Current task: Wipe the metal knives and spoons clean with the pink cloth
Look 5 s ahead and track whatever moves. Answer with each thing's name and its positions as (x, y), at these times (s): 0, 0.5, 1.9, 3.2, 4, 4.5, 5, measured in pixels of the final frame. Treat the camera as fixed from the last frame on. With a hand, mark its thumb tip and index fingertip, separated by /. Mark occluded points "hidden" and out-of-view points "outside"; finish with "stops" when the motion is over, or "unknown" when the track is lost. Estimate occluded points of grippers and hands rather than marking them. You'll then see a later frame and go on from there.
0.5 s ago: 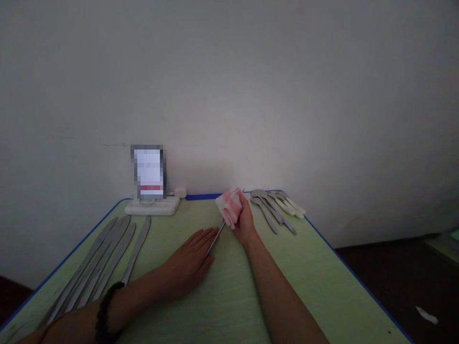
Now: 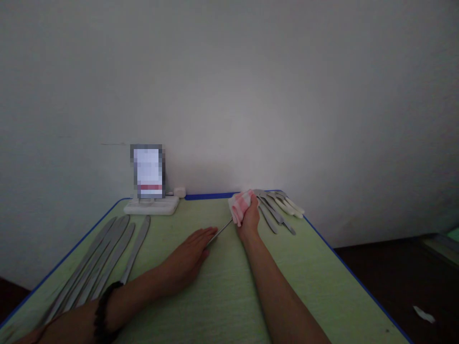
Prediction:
metal table knife: (226, 226) (221, 223) (225, 226) (219, 233) (218, 234) (216, 235) (224, 230)
pink and white cloth: (228, 209) (227, 211) (235, 207) (222, 212) (224, 213) (219, 215) (235, 206)
left hand: (206, 250)/(219, 232) (206, 248)/(216, 229) (212, 251)/(219, 236) (212, 259)/(221, 238) stops

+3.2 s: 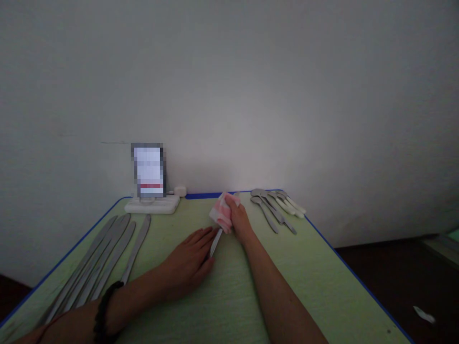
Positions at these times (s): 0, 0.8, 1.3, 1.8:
pink and white cloth: (223, 211) (224, 212) (219, 214) (236, 205)
right hand: (227, 197)/(222, 203) (226, 197)/(222, 202) (223, 199)/(219, 206) (247, 191)/(236, 195)

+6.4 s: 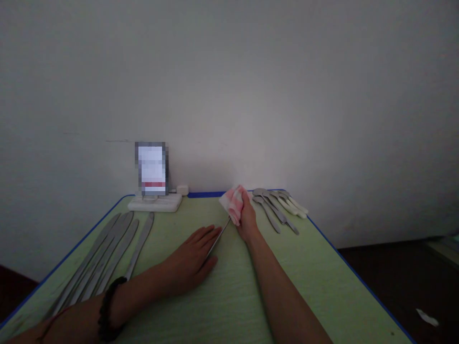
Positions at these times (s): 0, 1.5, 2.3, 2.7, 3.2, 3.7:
pink and white cloth: (233, 204) (230, 202) (220, 210) (239, 201) hidden hidden
left hand: (215, 259)/(223, 234) (214, 256)/(222, 233) stops
right hand: (243, 190)/(233, 193) (237, 197)/(232, 198) (224, 198)/(219, 207) (251, 191)/(243, 192) unknown

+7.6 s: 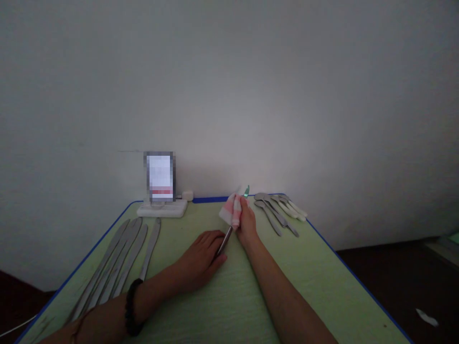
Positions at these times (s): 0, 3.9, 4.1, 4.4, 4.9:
metal table knife: (232, 226) (201, 221) (201, 222) (201, 222) (201, 229)
pink and white cloth: (232, 210) (215, 234) (218, 240) (222, 232) (227, 219)
left hand: (224, 255)/(230, 240) (198, 215)/(200, 234) unknown
right hand: (241, 196)/(236, 200) (221, 218)/(216, 217) (218, 231)/(214, 223) (222, 230)/(220, 224) (232, 220)/(227, 212)

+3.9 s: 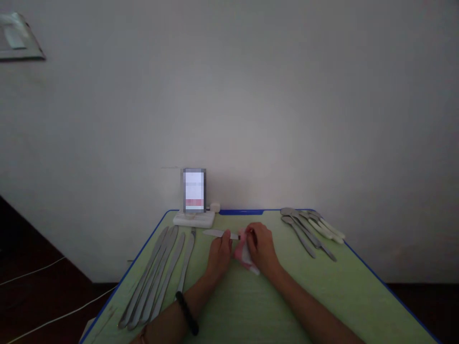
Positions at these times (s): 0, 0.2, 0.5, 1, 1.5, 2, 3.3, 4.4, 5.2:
metal table knife: (231, 236) (231, 237) (232, 238) (233, 244) (224, 240) (223, 237) (221, 227) stops
pink and white cloth: (245, 250) (247, 257) (250, 249) (255, 236) (253, 240) (253, 244) (250, 254) (254, 248) (259, 253)
right hand: (250, 234)/(245, 233) (248, 248)/(243, 239) (251, 247)/(248, 240) (260, 237)/(255, 228) (253, 244)/(248, 236) (253, 246)/(252, 242) (254, 251)/(252, 251) (258, 244)/(251, 240) (260, 243)/(252, 245)

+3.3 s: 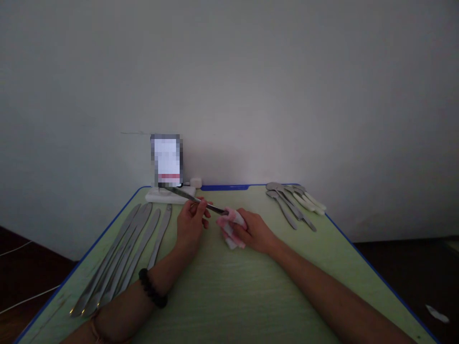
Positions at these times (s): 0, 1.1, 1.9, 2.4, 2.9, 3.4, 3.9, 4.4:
metal table knife: (199, 201) (199, 199) (202, 202) (203, 205) (216, 195) (227, 192) (235, 204) (237, 207)
pink and white cloth: (232, 227) (236, 221) (241, 225) (244, 222) (251, 214) (242, 204) stops
left hand: (208, 199)/(205, 201) (216, 203)/(212, 204) (219, 207)/(219, 204) (215, 205)/(219, 209) (217, 207)/(220, 217) (218, 211)/(224, 220) (225, 219)/(227, 228) (226, 222)/(226, 219)
right hand: (235, 224)/(233, 224) (240, 217)/(233, 214) (242, 216)/(234, 218) (246, 213)/(240, 215) (252, 205)/(247, 203) (244, 202)/(243, 198) (248, 200)/(240, 203) (253, 196)/(241, 199)

